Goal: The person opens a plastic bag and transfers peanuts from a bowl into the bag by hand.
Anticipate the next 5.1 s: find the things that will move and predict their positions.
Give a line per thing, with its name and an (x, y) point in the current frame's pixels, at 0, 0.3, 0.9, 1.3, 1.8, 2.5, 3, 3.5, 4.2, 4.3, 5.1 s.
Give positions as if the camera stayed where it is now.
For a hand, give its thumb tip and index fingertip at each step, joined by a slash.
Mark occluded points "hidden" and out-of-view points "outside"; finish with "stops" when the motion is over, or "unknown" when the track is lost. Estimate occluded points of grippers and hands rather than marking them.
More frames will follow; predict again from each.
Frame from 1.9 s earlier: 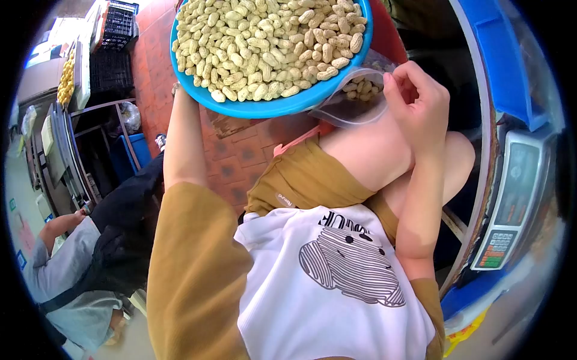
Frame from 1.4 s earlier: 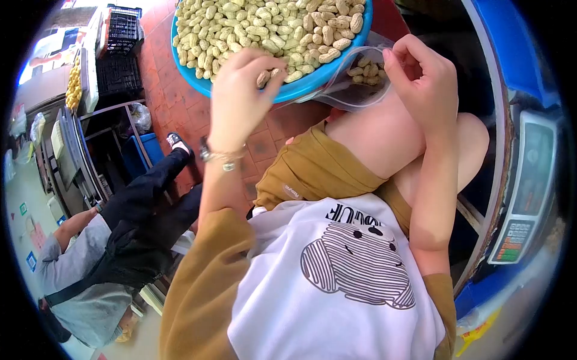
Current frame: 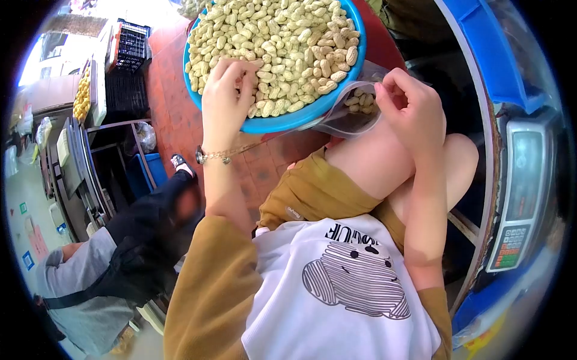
clear plastic zip bag: (355, 105) (353, 105) (374, 98) (375, 98) (373, 97) (374, 94) (371, 96) (372, 96) (373, 96) (374, 96) (366, 98)
left hand: (250, 74)/(254, 70) (264, 89)/(272, 76) (269, 87)/(276, 76) (275, 80)/(277, 75) (354, 48)/(354, 42) (262, 100)/(263, 95) (281, 102)/(276, 85) (297, 78)/(262, 40) (317, 38)/(307, 16) (294, 52)/(292, 34) (298, 73)/(294, 34)
right hand: (380, 85)/(391, 90) (379, 84)/(390, 91) (410, 70)/(415, 72) (410, 71)/(412, 71) (407, 71)/(411, 72) (412, 68)/(415, 68) (412, 72)/(412, 71) (407, 73)/(409, 73) (409, 74)/(411, 77) (409, 75)/(412, 78) (399, 76)/(403, 77)

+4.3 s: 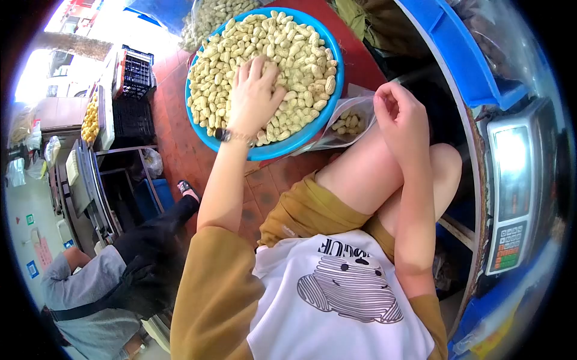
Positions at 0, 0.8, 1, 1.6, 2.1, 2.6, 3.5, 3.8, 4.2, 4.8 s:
clear plastic zip bag: (348, 121) (342, 123) (343, 124) (343, 125) (344, 126) (340, 123) (358, 97) (360, 101) (364, 104) (372, 111)
handful of peanuts: hidden hidden hidden hidden (268, 93) (233, 83) (346, 138) (346, 137) (346, 138) (361, 145)
left hand: (280, 86)/(276, 69) (284, 104)/(278, 70) (275, 109)/(273, 89) (282, 108)/(273, 89) (278, 97)/(273, 82) (211, 67)/(229, 63) (322, 101)/(346, 109) (325, 104)/(346, 110) (331, 107)/(349, 115) (354, 114)/(373, 120)
right hand: (379, 97)/(382, 99) (371, 99)/(375, 100) (372, 99)/(376, 100) (373, 100)/(377, 100) (372, 101)/(377, 102) (368, 101)/(373, 101) (372, 101)/(374, 100) (378, 99)/(380, 97) (379, 95)/(381, 92) (386, 113)/(386, 110)

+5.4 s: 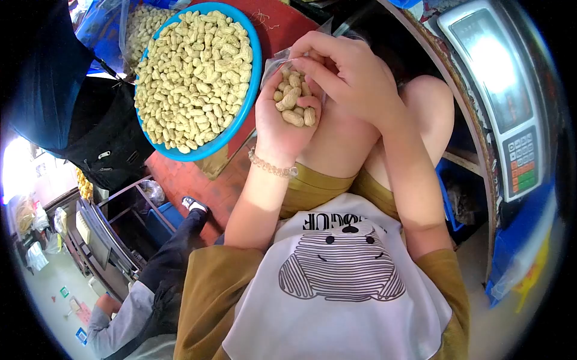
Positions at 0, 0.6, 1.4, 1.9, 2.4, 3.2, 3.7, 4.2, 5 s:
clear plastic zip bag: (281, 63) (289, 71) (290, 76) (281, 82) (276, 76) (272, 89) (268, 79) (270, 80) (266, 77)
handful of peanuts: (296, 97) (294, 98) (303, 114) (302, 120) (289, 87) hidden hidden hidden hidden
left hand: (277, 72)/(291, 63) (270, 75)/(286, 62) (271, 94)/(277, 80) (289, 111)/(277, 86) (296, 107)/(279, 79) (225, 232)/(210, 212) (224, 207)/(216, 197) (213, 121)/(217, 112) (205, 120)/(198, 110)
right hand: (298, 64)/(300, 58) (300, 59)/(303, 56) (301, 55)/(303, 52) (295, 56)/(298, 52) (295, 56)/(296, 51) (288, 42)/(293, 42) (287, 33)/(293, 36) (287, 36)/(292, 39) (282, 38)/(288, 37)

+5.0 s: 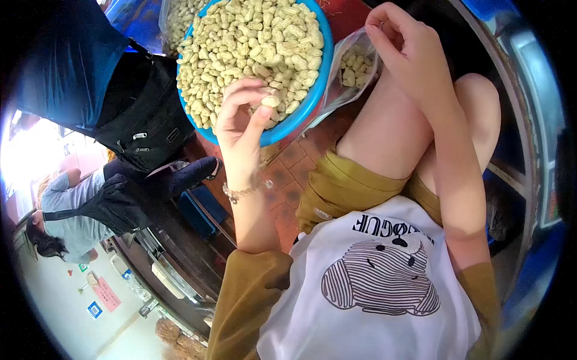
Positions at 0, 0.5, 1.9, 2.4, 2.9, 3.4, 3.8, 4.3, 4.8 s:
clear plastic zip bag: (352, 68) (347, 72) (344, 67) (344, 70) (343, 70) (343, 70) (350, 69) (356, 61) (355, 56)
single peanut in shell: (270, 102) (268, 116) hidden hidden hidden hidden hidden hidden hidden
left hand: (273, 108)/(265, 96) (259, 126)/(254, 116) (184, 137)/(192, 133) (211, 114)/(212, 106) (267, 79)/(225, 80) (274, 88)/(248, 69) (271, 74)/(257, 57) (288, 96)/(253, 71) (283, 92)/(252, 68)
right hand: (374, 28)/(379, 28) (368, 32)/(373, 30) (366, 27)/(372, 26) (365, 29)/(370, 28) (366, 32)/(370, 31) (366, 35)/(369, 33) (385, 45)/(373, 33) (394, 51)/(362, 20) (383, 49)/(360, 12)

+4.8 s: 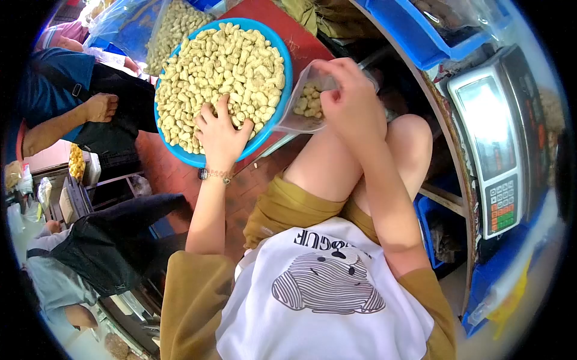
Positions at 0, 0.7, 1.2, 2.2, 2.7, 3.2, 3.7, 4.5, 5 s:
clear plastic zip bag: (307, 99) (314, 85) (312, 86) (305, 67) (312, 74) (311, 88) (303, 92) stops
handful of peanuts: hidden hidden (197, 102) (306, 109) (306, 94) hidden hidden hidden hidden
left hand: (245, 122)/(224, 97) (240, 123)/(234, 101) (189, 87)/(191, 87) (290, 83)/(307, 63) (285, 84)/(308, 70) (244, 104)/(265, 85) (230, 108)/(213, 88) (247, 108)/(244, 100) (246, 105)/(241, 99)
right hand: (330, 95)/(317, 64) (346, 83)/(336, 59) (346, 83)/(335, 60) (341, 84)/(326, 59) (341, 81)/(325, 62) (344, 76)/(331, 63) (339, 77)/(323, 65) stops

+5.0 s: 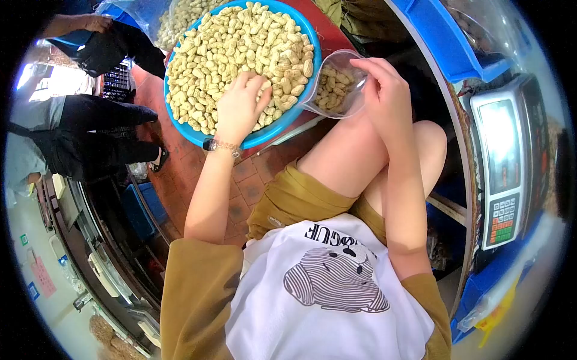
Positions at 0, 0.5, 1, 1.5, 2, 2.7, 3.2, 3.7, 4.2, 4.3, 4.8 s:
clear plastic zip bag: (335, 85) (337, 86) (338, 84) (352, 95) (317, 101) (349, 81) (345, 71) (344, 75) (344, 72) (340, 74) (340, 78)
handful of peanuts: hidden (201, 87) (248, 83) (345, 75) hidden hidden hidden hidden hidden hidden hidden
left hand: (268, 89)/(264, 82) (183, 78)/(198, 68) (228, 66)/(250, 59) (331, 55)/(347, 64) (352, 75)/(355, 69) (312, 98)/(306, 98) (321, 92)/(312, 92) (318, 86)/(312, 88) (307, 94)/(303, 94) (294, 97)/(296, 98) (218, 111)/(222, 106)
right hand: (370, 79)/(357, 63) (372, 76)/(356, 60) (368, 75)/(354, 61) (367, 78)/(356, 63) (372, 75)/(359, 57) (375, 68)/(383, 50) (368, 63)/(372, 40) (377, 58)/(387, 41) (367, 57)/(372, 45) (369, 57)/(377, 43) (402, 58)/(413, 45)

